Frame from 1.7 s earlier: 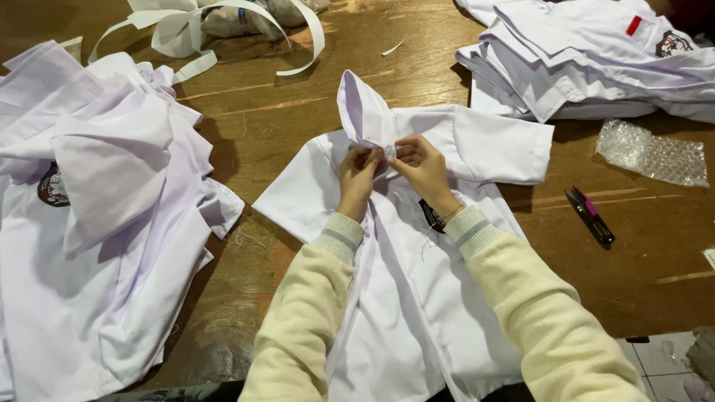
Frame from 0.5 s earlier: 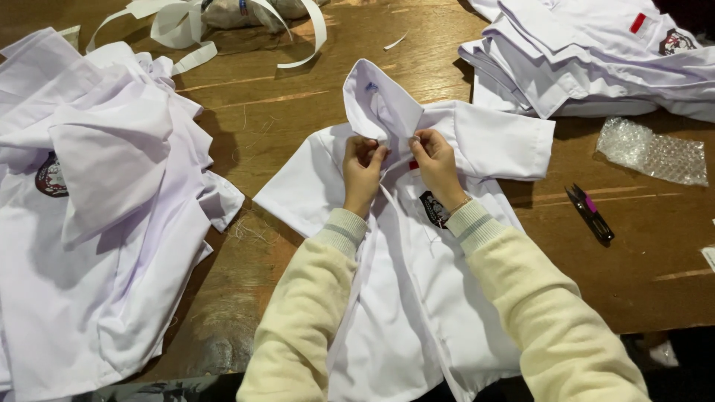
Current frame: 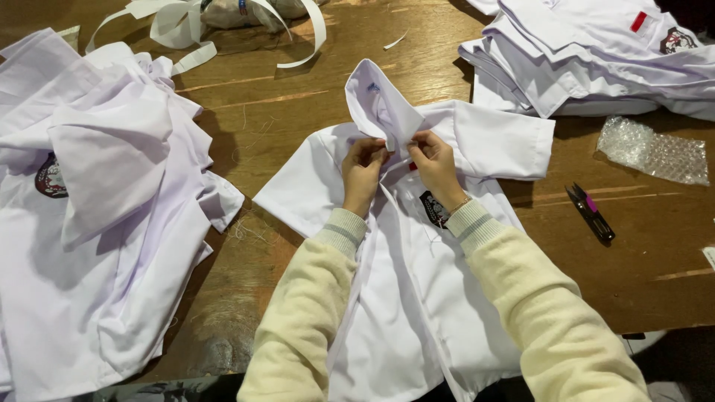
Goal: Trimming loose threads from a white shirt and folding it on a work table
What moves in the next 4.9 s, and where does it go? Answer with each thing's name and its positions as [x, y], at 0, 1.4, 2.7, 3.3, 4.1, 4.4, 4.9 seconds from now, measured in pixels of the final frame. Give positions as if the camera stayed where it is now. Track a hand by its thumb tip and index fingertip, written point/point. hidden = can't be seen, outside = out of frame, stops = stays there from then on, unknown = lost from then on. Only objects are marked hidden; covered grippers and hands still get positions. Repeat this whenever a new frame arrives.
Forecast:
left hand: [387, 148]/[381, 140] [391, 152]/[384, 153] [379, 140]/[379, 141] [400, 140]/[394, 137] [399, 146]/[390, 145] stops
right hand: [409, 145]/[409, 140] [393, 152]/[395, 152] [407, 144]/[406, 141] [404, 141]/[404, 139] [413, 141]/[419, 140] [410, 145]/[419, 145] [409, 148]/[412, 143]

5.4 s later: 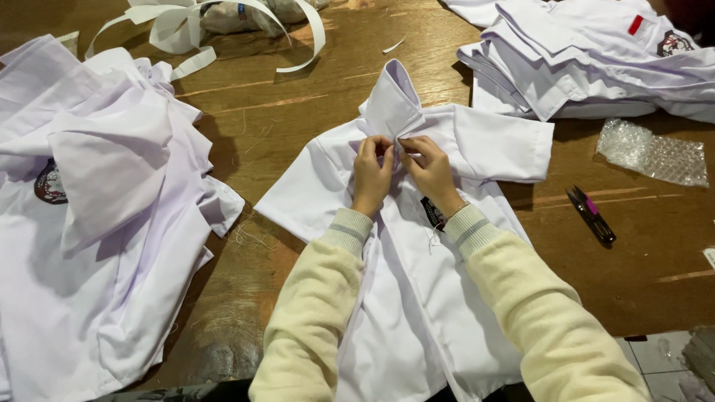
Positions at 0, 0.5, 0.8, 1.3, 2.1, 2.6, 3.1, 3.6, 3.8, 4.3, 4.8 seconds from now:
left hand: [392, 147]/[387, 144] [398, 151]/[393, 146] [396, 158]/[397, 148] [394, 148]/[385, 141] [396, 159]/[399, 149] [397, 150]/[394, 143] [396, 157]/[399, 147] [394, 150]/[389, 140] [397, 148]/[392, 140] [398, 159]/[390, 156] [402, 159]/[397, 159]
right hand: [399, 154]/[398, 140] [404, 147]/[408, 145] [403, 146]/[405, 145] [401, 148]/[408, 141] [406, 145]/[406, 142] [401, 146]/[400, 140] [403, 148]/[401, 141] [404, 144]/[403, 140] [408, 146]/[408, 141] [418, 165]/[420, 166] [401, 162]/[409, 167]

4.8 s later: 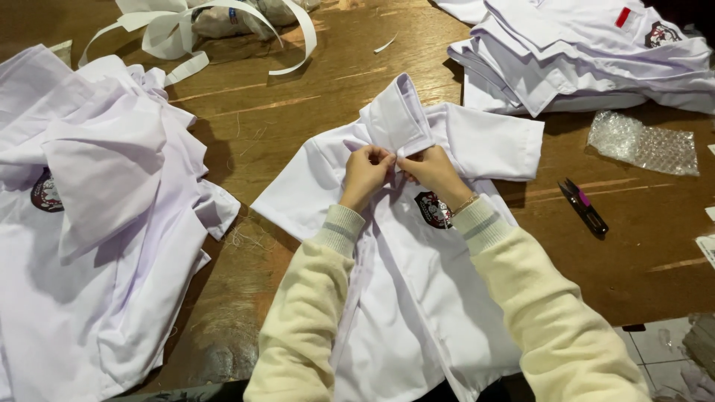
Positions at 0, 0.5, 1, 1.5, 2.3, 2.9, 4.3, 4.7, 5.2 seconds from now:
right hand: [395, 161]/[403, 166] [385, 158]/[398, 165] [395, 157]/[400, 158] [391, 163]/[397, 161] [395, 157]/[396, 154] [395, 151]/[399, 149] [395, 151]/[400, 147] [400, 155]/[396, 146] [417, 143]/[413, 138]

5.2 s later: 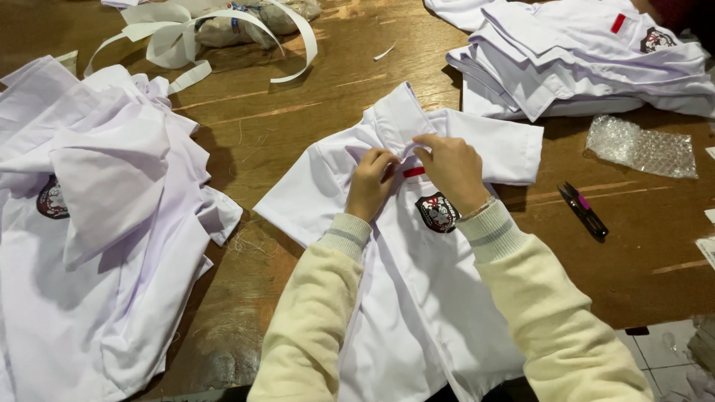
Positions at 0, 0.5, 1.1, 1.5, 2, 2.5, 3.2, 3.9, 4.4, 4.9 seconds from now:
left hand: [396, 168]/[399, 163] [393, 164]/[393, 158] [395, 173]/[396, 166] [394, 174]/[394, 168] [385, 175]/[390, 174] [387, 167]/[385, 162] [381, 167]/[379, 159] [384, 167]/[383, 165] [388, 166]/[380, 164] [405, 173]/[386, 171]
right hand: [416, 149]/[413, 145] [397, 149]/[405, 144] [401, 152]/[404, 150] [397, 153]/[401, 152] [388, 154]/[393, 155] [389, 160]/[396, 160] [389, 158]/[380, 152] [397, 154]/[392, 156] [395, 158]/[392, 159] [393, 160]/[389, 156]

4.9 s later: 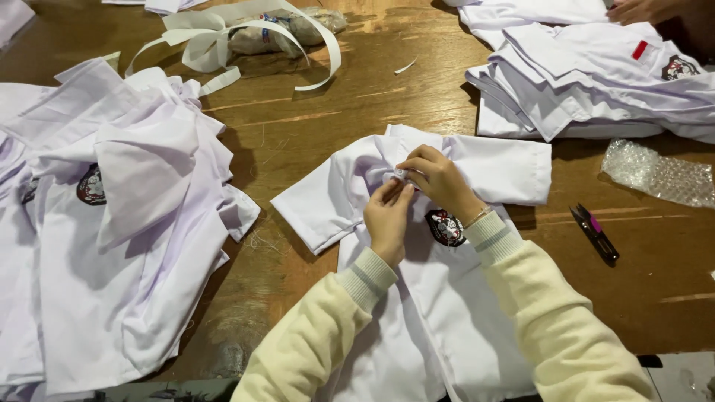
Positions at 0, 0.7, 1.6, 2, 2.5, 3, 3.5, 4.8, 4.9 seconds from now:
left hand: [416, 185]/[398, 181] [394, 205]/[396, 204] [390, 207]/[392, 210] [387, 208]/[389, 212] [395, 210]/[381, 207] [389, 207]/[390, 210] stops
right hand: [405, 171]/[402, 167] [401, 210]/[403, 198] [401, 200]/[405, 200] [396, 199]/[402, 198] [392, 201]/[391, 196] [391, 201]/[391, 199] [391, 204]/[394, 201] [398, 219]/[393, 194] [398, 226]/[392, 194]

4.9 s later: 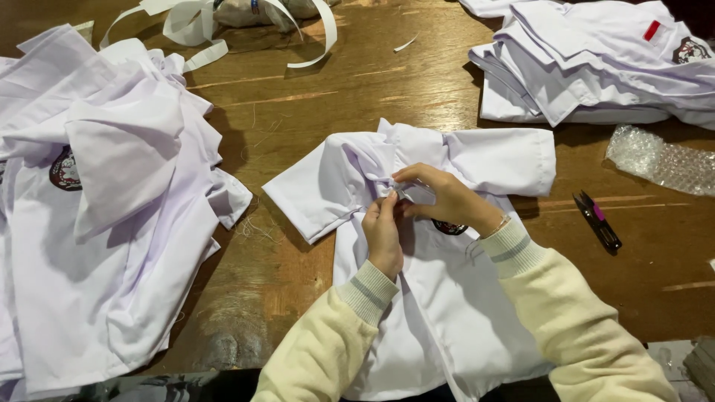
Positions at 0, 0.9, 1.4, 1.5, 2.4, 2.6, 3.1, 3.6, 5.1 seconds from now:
left hand: [394, 191]/[396, 201] [393, 195]/[395, 191] [395, 191]/[398, 187] [394, 186]/[396, 183] [381, 192]/[387, 187] [388, 194]/[390, 188] [387, 189]/[387, 185] [388, 189]/[390, 181] [391, 181]/[387, 176]
right hand: [402, 214]/[397, 180] [402, 183]/[402, 177] [403, 176]/[406, 171] [403, 175]/[405, 170] [392, 173]/[392, 168] [391, 176]/[392, 171] [391, 181]/[392, 176] [394, 182]/[392, 177] [394, 188]/[392, 175]

